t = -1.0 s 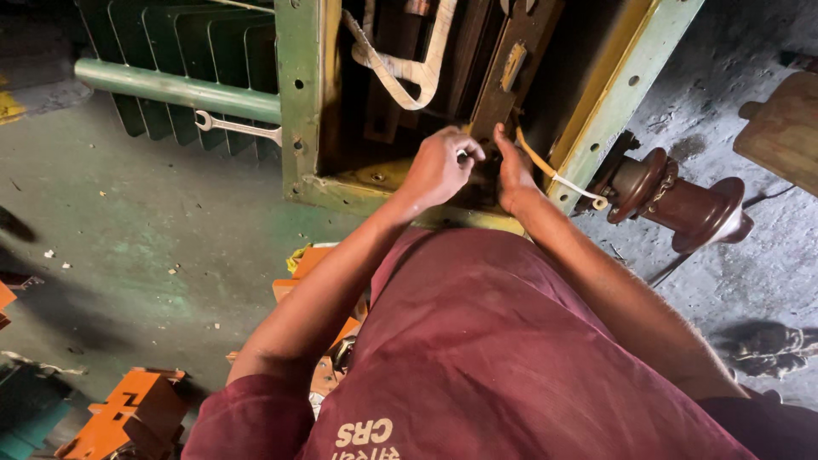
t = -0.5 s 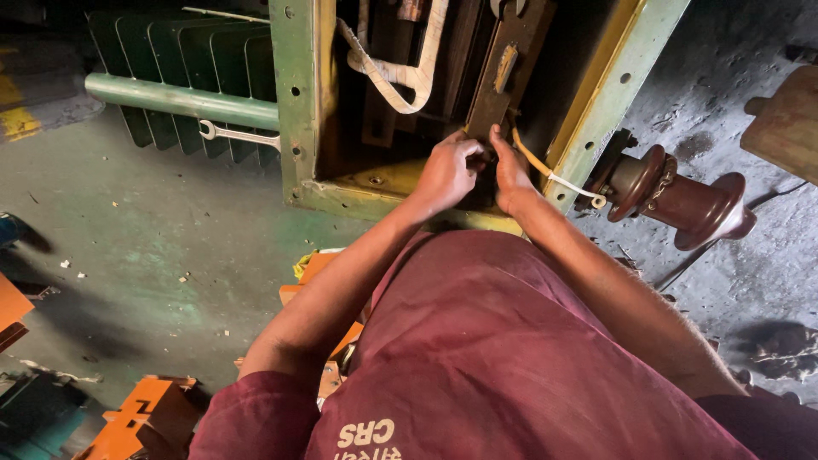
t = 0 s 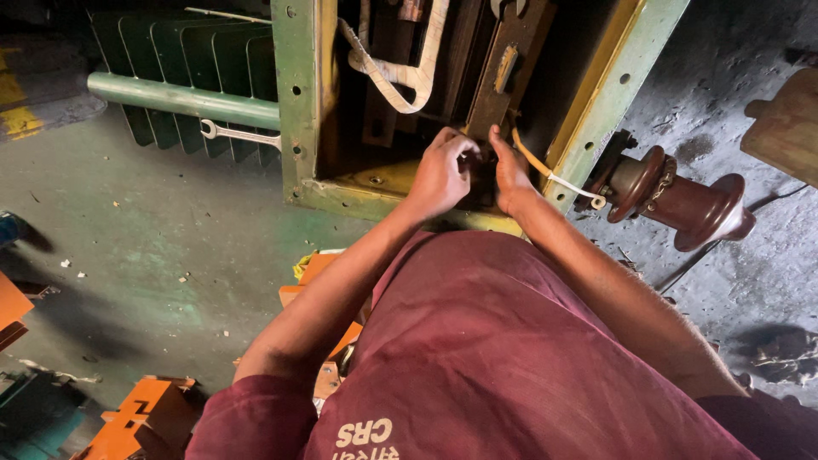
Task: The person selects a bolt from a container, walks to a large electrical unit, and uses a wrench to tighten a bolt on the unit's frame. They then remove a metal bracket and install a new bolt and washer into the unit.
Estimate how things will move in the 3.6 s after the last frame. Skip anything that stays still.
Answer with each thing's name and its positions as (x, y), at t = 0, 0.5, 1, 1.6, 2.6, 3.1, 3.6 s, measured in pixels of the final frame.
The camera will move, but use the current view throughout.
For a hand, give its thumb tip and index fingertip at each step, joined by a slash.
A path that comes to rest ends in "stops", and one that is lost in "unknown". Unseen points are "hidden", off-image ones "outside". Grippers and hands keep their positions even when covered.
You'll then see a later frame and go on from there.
left hand: (465, 169)/(475, 150) (469, 173)/(477, 160) (468, 175)/(480, 163) (474, 169)/(488, 156) (476, 175)/(483, 149) (478, 172)/(466, 128) (470, 173)/(473, 128)
right hand: (493, 128)/(489, 141) (492, 127)/(490, 141) (494, 126)/(472, 139) (493, 128)/(477, 139) (493, 120)/(470, 138) stops

